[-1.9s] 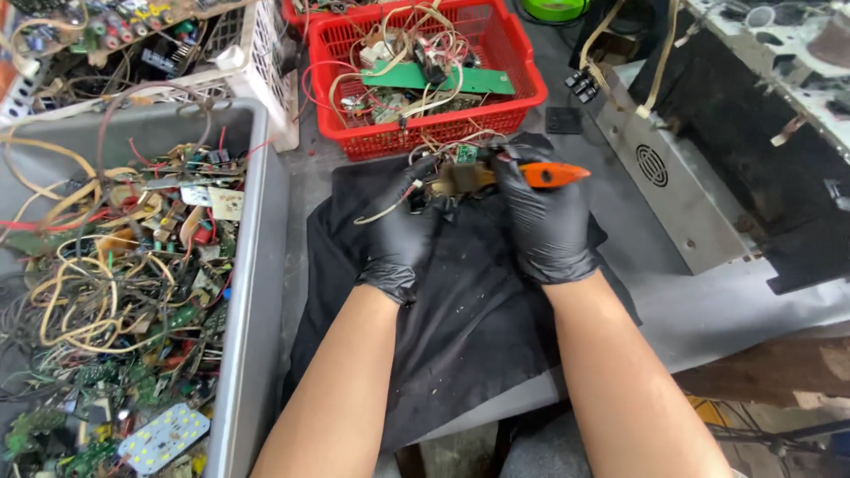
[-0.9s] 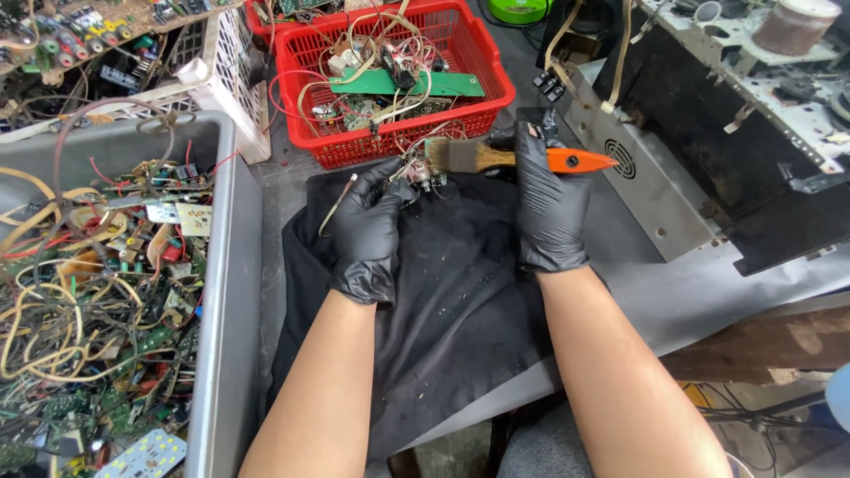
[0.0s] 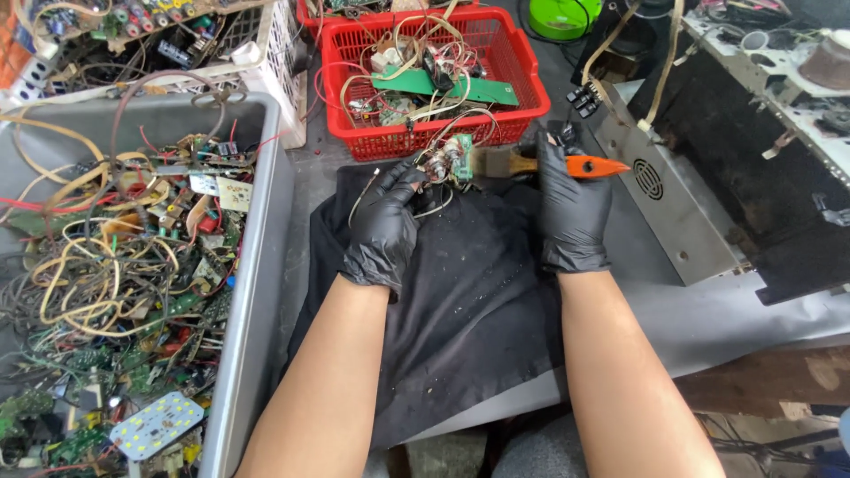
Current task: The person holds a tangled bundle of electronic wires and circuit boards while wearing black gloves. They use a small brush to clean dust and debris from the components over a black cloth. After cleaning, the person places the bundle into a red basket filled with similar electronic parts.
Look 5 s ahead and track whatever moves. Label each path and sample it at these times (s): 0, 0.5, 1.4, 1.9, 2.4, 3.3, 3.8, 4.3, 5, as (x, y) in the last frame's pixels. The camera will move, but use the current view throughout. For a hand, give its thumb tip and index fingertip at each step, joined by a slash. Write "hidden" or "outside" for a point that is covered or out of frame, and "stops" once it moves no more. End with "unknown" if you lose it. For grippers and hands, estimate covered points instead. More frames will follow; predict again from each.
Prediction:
orange-handled brush: (545, 165) (535, 170) (529, 175) (519, 190) (514, 186) (473, 213) (546, 175) (513, 177) (505, 184)
bundle of wires and small circuit boards: (442, 165) (442, 166) (445, 167) (445, 174) (442, 170) (443, 170) (440, 171) (429, 169) (436, 181)
left hand: (419, 172)/(412, 157) (415, 175)/(408, 162) (416, 169)/(409, 167) (431, 163)/(424, 164) (421, 170)/(414, 173) (418, 171)/(409, 173) (397, 159)/(406, 172) (431, 170)/(403, 154) (419, 181)/(412, 174)
right hand: (543, 146)/(545, 158) (517, 135)/(529, 167) (513, 150)/(520, 159) (501, 160)/(512, 176) (506, 161)/(514, 173) (453, 200)/(481, 200) (539, 143)/(542, 167) (493, 141)/(498, 156) (493, 164)/(496, 174)

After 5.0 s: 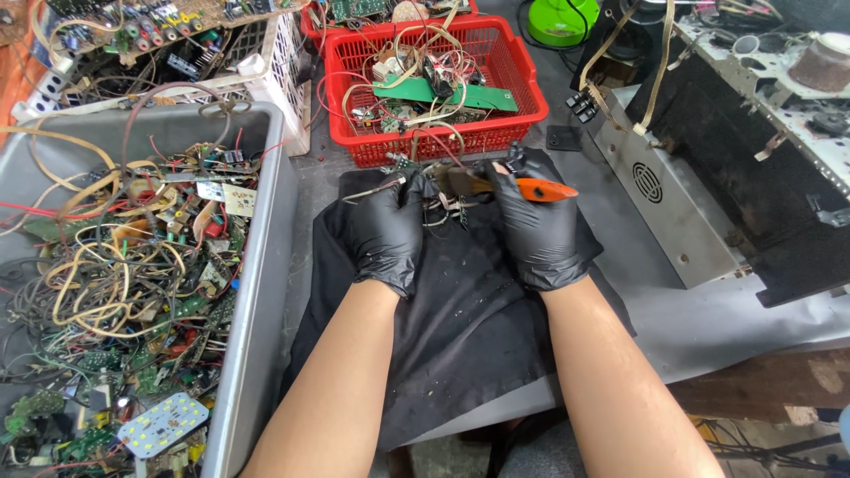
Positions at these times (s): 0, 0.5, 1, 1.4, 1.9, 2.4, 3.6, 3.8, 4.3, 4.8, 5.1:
orange-handled brush: (506, 186) (504, 186) (509, 183) (506, 187) (498, 191) (509, 184) (535, 175) (542, 175) (537, 188) (522, 196) (547, 181)
bundle of wires and small circuit boards: (438, 183) (446, 193) (450, 195) (447, 193) (448, 197) (452, 196) (453, 194) (457, 200) (464, 200) (455, 196) (464, 189)
left hand: (422, 184)/(415, 176) (426, 185)/(421, 190) (433, 193)/(423, 208) (436, 196)/(430, 203) (435, 194)/(430, 189) (437, 192)/(430, 187) (465, 211)/(451, 185) (456, 198)/(444, 172) (443, 178)/(432, 152) (437, 176)/(425, 153) (448, 178)/(432, 155)
right hand: (494, 166)/(497, 176) (491, 170)/(498, 177) (498, 160)/(501, 170) (495, 171)/(501, 179) (489, 173)/(495, 185) (492, 155)/(496, 170) (543, 146)/(545, 171) (556, 141)/(554, 163) (557, 137)/(558, 160) (516, 180)/(530, 191) (538, 135)/(544, 151)

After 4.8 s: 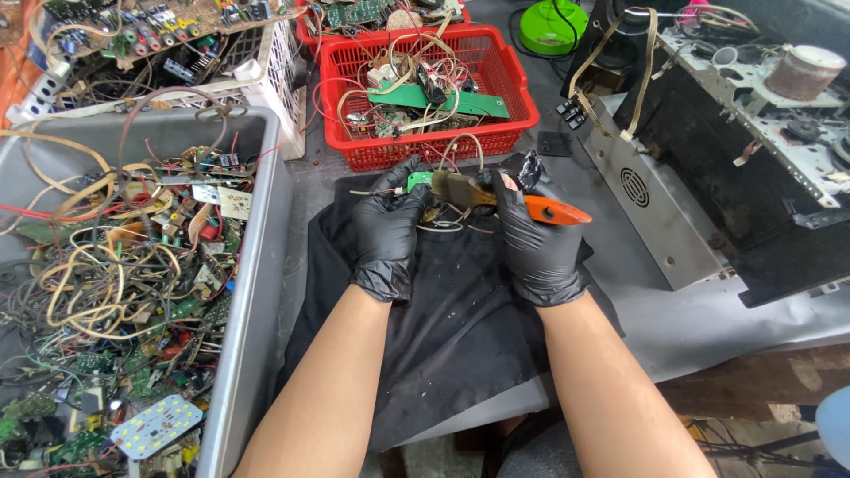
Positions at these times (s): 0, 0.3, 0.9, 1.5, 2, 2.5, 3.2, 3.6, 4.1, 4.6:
orange-handled brush: (510, 202) (533, 187) (530, 189) (510, 199) (509, 196) (503, 195) (530, 183) (540, 182) (516, 188) (494, 189)
left hand: (427, 182)/(415, 159) (438, 184)/(422, 162) (438, 178)/(430, 178) (427, 179)/(426, 184) (433, 180)/(434, 192) (430, 183)/(431, 189) (422, 181)/(420, 190) (421, 180)/(421, 186) (417, 179)/(419, 179) (433, 187)/(435, 182)
right hand: (504, 186)/(518, 197) (524, 143)/(530, 158) (536, 149)/(530, 162) (508, 171)/(522, 173) (489, 166)/(501, 171) (481, 169)/(491, 178) (525, 160)/(528, 183) (542, 159)/(544, 178) (469, 176)/(487, 164) (461, 173)/(478, 163)

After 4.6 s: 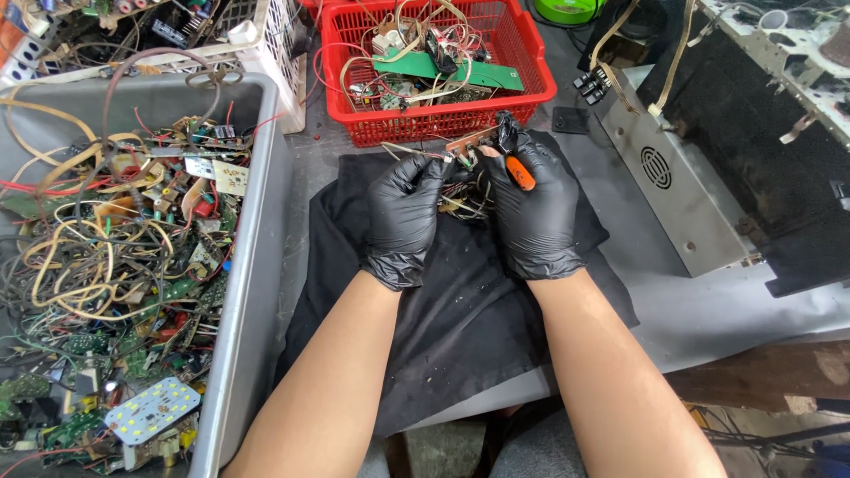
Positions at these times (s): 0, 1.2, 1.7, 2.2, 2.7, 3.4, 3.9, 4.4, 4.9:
orange-handled brush: (511, 162) (514, 165) (523, 161) (547, 156) (542, 147) (520, 155) (527, 149) (542, 140) (534, 155)
left hand: (444, 159)/(447, 154) (446, 154)/(445, 155) (440, 152)/(437, 150) (434, 153)/(433, 153) (425, 158)/(430, 158) (416, 150)/(422, 154) (425, 145)/(428, 151) (426, 149)/(426, 155) (408, 158)/(410, 160)
right hand: (476, 143)/(495, 132) (486, 144)/(498, 146) (491, 138)/(504, 131) (507, 134)/(524, 126) (549, 109)/(554, 116) (516, 127)/(538, 116) (529, 136)/(545, 126) (548, 124)/(558, 120) (540, 143)/(545, 139)

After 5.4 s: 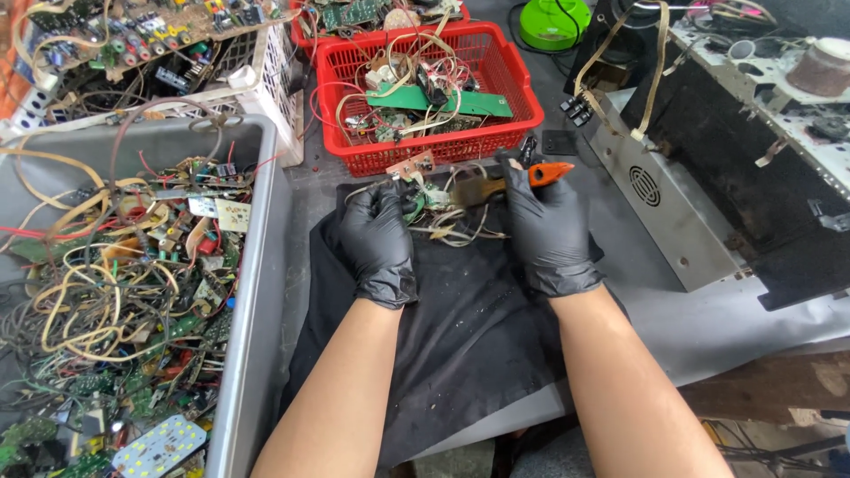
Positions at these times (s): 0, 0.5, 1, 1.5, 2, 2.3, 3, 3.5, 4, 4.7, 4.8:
orange-handled brush: (510, 182) (529, 172) (535, 174) (576, 159) (548, 169) (521, 181) (537, 178) (522, 177) (509, 183) (524, 181) (513, 185)
bundle of wires and small circuit boards: (438, 203) (442, 198) (441, 197) (465, 197) (463, 207) (452, 204) (459, 205) (449, 204) (459, 206) (470, 211) (471, 215)
left hand: (392, 190)/(399, 190) (391, 185)/(397, 186) (389, 186)/(388, 184) (450, 192)/(454, 183) (446, 192)/(450, 177) (440, 206)/(423, 186) (441, 221)/(420, 197) (425, 202)/(412, 200) (426, 184)/(425, 190) (432, 192)/(427, 208) (432, 194)/(428, 210)
right hand: (505, 157)/(510, 165) (530, 154)/(528, 156) (551, 155)/(551, 160) (592, 131)/(584, 134) (554, 151)/(554, 150) (558, 153)/(562, 144) (530, 155)/(536, 159) (532, 152)/(530, 148) (515, 158)/(515, 151) (519, 155)/(516, 150) (505, 164)/(510, 165)

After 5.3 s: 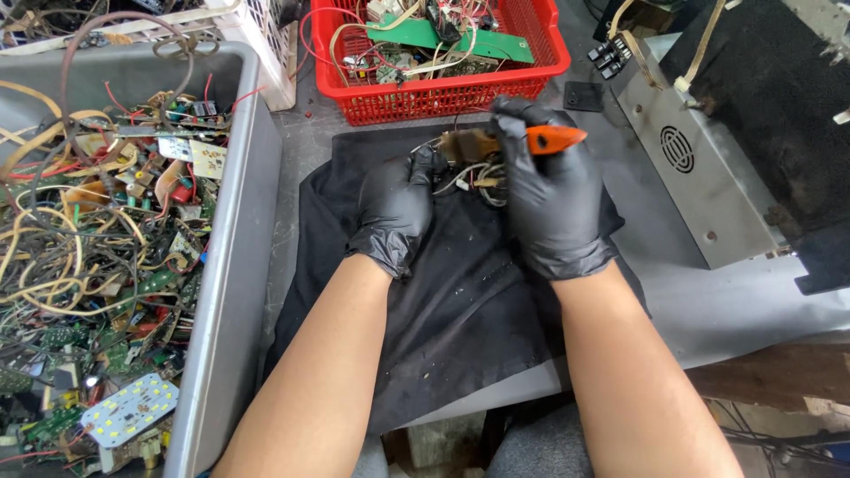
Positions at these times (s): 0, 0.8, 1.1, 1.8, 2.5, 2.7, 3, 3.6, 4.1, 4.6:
orange-handled brush: (511, 142) (526, 146) (542, 140) (535, 130) (560, 127) (559, 122) (575, 122) (555, 131) (565, 123) (570, 114)
bundle of wires and small circuit boards: (466, 173) (464, 168) (471, 165) (487, 167) (498, 172) (488, 172) (482, 153) (476, 161) (471, 156) (475, 153)
left hand: (426, 146)/(429, 169) (422, 141)/(429, 150) (433, 153)/(436, 169) (449, 149)/(445, 159) (461, 164)/(458, 170) (462, 159)/(455, 158) (440, 145)/(432, 116) (445, 159)/(437, 133) (444, 151)/(432, 132) (448, 145)/(436, 124)
right hand: (510, 116)/(507, 106) (535, 118)/(537, 111) (529, 107)/(536, 118) (531, 116)/(533, 103) (571, 101)/(564, 108) (575, 104)/(573, 95) (586, 77)/(583, 75) (557, 91)/(560, 85) (576, 82)/(586, 61) (586, 87)/(591, 78)

